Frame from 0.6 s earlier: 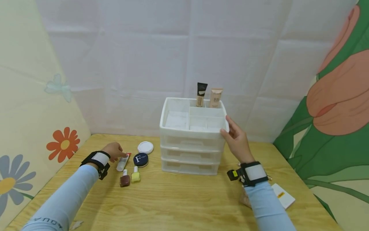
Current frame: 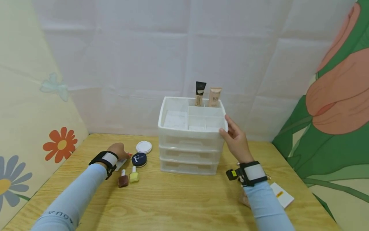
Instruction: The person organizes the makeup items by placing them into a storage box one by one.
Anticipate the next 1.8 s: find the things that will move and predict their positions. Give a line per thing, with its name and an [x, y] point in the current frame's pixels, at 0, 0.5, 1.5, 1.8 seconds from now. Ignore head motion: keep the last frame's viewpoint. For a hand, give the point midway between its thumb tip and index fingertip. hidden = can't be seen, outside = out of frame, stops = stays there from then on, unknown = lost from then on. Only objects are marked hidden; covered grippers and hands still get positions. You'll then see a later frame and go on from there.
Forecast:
white tube with orange end: [122, 162] [125, 161] [112, 153] [111, 141]
left hand: [133, 157] [134, 158] [123, 146] [122, 132]

